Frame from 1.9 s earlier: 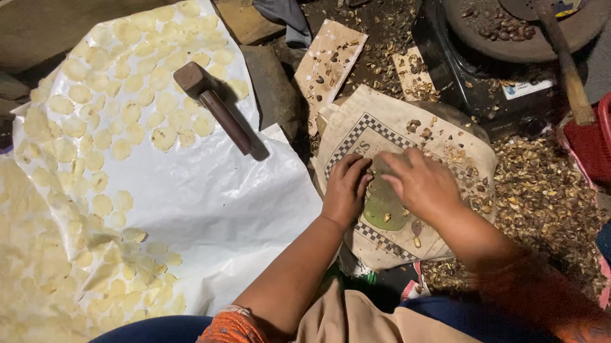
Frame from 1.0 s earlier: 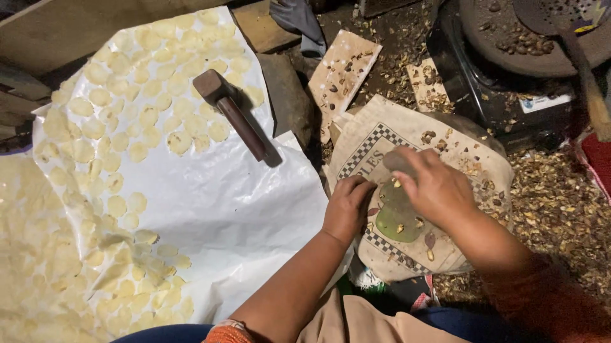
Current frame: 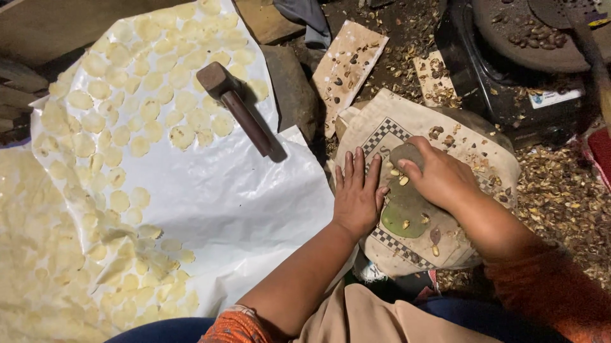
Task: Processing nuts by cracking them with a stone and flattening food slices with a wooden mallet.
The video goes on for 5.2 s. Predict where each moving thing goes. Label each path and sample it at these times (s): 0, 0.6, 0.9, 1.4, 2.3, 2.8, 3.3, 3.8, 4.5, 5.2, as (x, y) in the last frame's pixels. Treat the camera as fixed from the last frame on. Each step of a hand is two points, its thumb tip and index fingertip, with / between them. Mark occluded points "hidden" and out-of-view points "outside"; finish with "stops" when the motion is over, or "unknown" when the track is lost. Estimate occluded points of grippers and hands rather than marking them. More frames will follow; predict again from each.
rounded grey stone: (407, 157) (453, 165) (459, 167) stops
brown wooden mallet: (232, 103) (232, 103) (232, 103) (232, 103) (232, 103) (232, 103) (232, 103) (233, 80) (109, 109) (156, 151)
handful of pale nut kernels: (400, 177) (400, 177) (400, 177) (379, 168) (398, 188) (393, 175) outside (161, 179) (172, 150) (170, 154)
left hand: (387, 186)/(378, 155) (397, 184)/(397, 174) (392, 175)/(398, 167) (391, 165)/(389, 161) (390, 163)/(413, 175) (402, 185)/(413, 174) outside (146, 185)/(146, 178) (153, 160)/(153, 156) (134, 180)/(139, 174)
right hand: (407, 165)/(411, 145) (441, 186)/(439, 166) (420, 186)/(420, 184) (419, 191)/(421, 186) (418, 184)/(417, 174) (469, 189)/(470, 172) (304, 178)/(310, 167) (213, 94)/(240, 76) (108, 137)/(105, 135) (144, 166)/(165, 151)

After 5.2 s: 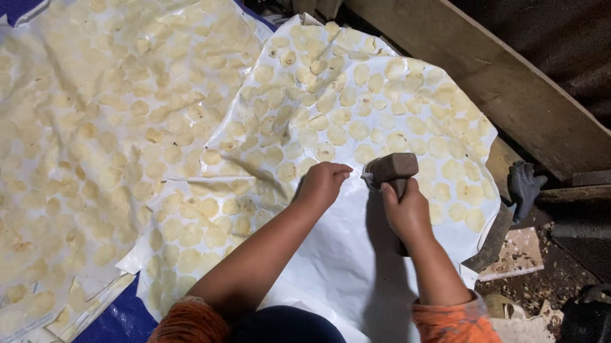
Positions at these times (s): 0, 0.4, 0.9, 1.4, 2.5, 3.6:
brown wooden mallet: (397, 185) (502, 186) (420, 175) (482, 125) (438, 148) (403, 253)
handful of pale nut kernels: (376, 179) (374, 179) (286, 133) hidden hidden hidden
left hand: (346, 174)/(350, 172) (370, 182)/(371, 179) (277, 125)/(294, 128) (339, 161)/(341, 159) (334, 169)/(333, 166) (346, 169)/(342, 136)
right hand: (382, 187)/(399, 190) (470, 179)/(467, 184) (405, 176)/(422, 178) (468, 145)/(475, 130) (406, 158)/(409, 165) (393, 258)/(403, 257)

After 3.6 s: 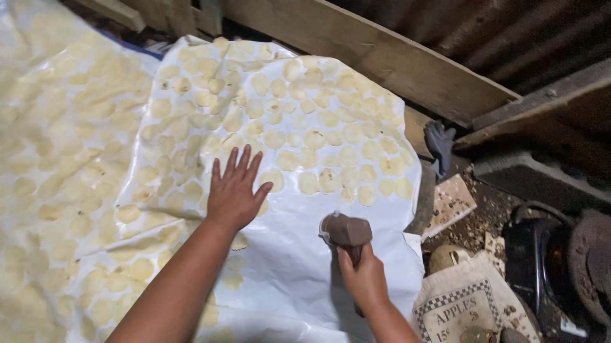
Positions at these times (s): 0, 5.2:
brown wooden mallet: (350, 246) (404, 225)
right hand: (342, 255)/(352, 249) outside

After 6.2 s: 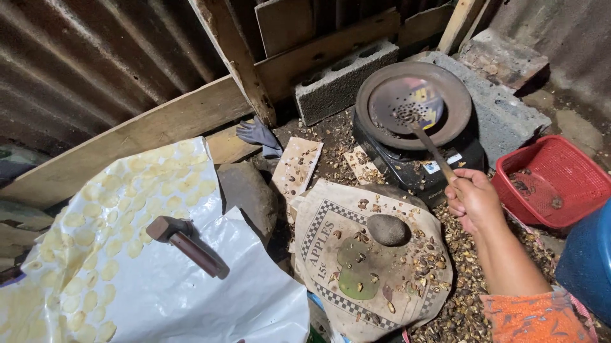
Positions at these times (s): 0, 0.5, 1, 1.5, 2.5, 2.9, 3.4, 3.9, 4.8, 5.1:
rounded grey stone: (389, 230) (389, 230) (389, 230) (389, 230) (382, 230) (379, 230) (359, 247) (359, 237) (352, 235) (352, 230)
slotted metal skimmer with wooden handle: (421, 134) (423, 140) (396, 145) (463, 121) (431, 136) stops
handful of roasted nuts and kernels: (409, 114) (403, 122) (350, 135) (333, 252) (294, 239) hidden hidden hidden (304, 238) (304, 238)
left hand: outside/(270, 335) (324, 214)/(328, 208) (328, 170)/(345, 162) (334, 251)/(344, 247) (289, 224)/(300, 226) (347, 247)/(352, 240) (342, 246)/(341, 238) (341, 245)/(336, 233) (336, 243)/(331, 238) (324, 239)/(324, 225)
right hand: (455, 177)/(460, 169) (463, 190)/(460, 180) (469, 232)/(468, 204) (483, 166)/(483, 152) (360, 212)/(351, 205) (378, 249)/(364, 222) (354, 255)/(350, 234) (353, 246)/(352, 225) (344, 243)/(346, 222) (344, 239)/(348, 219)

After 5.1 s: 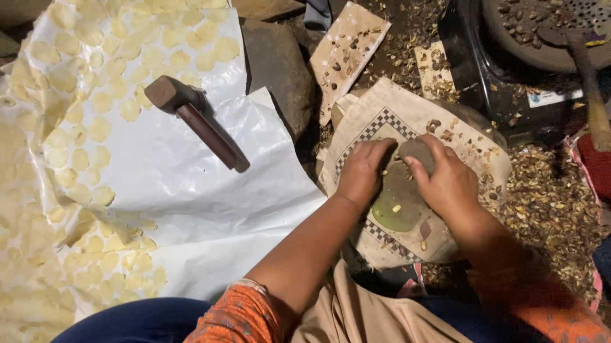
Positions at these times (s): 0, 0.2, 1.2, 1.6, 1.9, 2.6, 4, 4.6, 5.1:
rounded grey stone: (416, 155) (413, 148) (410, 158) (442, 168) (453, 161) stops
white plastic sheet with flattened chips: (172, 152) (172, 152) (172, 152) (172, 152) (172, 152) (172, 152) (170, 163) (169, 168) (175, 158)
handful of roasted nuts and kernels: (393, 164) (393, 164) (393, 164) (393, 164) (375, 173) (400, 200) (428, 222) (432, 224) hidden
left hand: (385, 160)/(391, 143) (383, 159)/(383, 138) (398, 179)/(385, 149) (357, 184)/(358, 151) (360, 193)/(352, 160) (382, 200)/(375, 191) (283, 254)/(280, 246) (301, 264)/(301, 261) (380, 212)/(392, 225)
right hand: (410, 165)/(421, 142) (411, 150)/(420, 126) (406, 164)/(413, 141) (437, 169)/(453, 148) (379, 185)/(362, 171) (539, 60)/(570, 39) (427, 216)/(419, 215) (428, 200)/(421, 202) (421, 192)/(408, 189)

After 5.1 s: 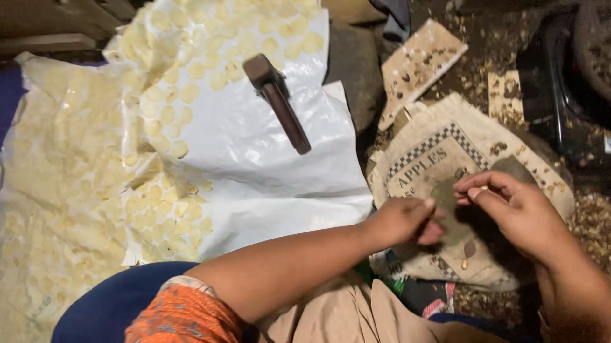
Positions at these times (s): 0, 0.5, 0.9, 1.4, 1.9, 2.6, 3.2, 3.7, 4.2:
brown wooden mallet: (273, 96) (273, 96) (272, 86) outside (320, 46) (326, 14) (313, 70) (307, 64) (300, 89)
handful of roasted nuts and kernels: hidden hidden hidden (303, 68) hidden hidden hidden (273, 83) hidden
left hand: (430, 205)/(437, 222) (256, 113)/(274, 104) (217, 98)/(223, 96) (303, 70)/(300, 67) (270, 86)/(269, 82) (287, 75)/(285, 61) (264, 91)/(265, 83) (272, 85)/(268, 67) (256, 104)/(253, 91)
right hand: (475, 194)/(461, 190) (320, 77)/(313, 72) (263, 100)/(282, 94) outside/(314, 13) (307, 57)/(335, 54) (313, 34)/(311, 62) (301, 74)/(330, 72) (292, 72)/(318, 76) (288, 94)/(315, 88)

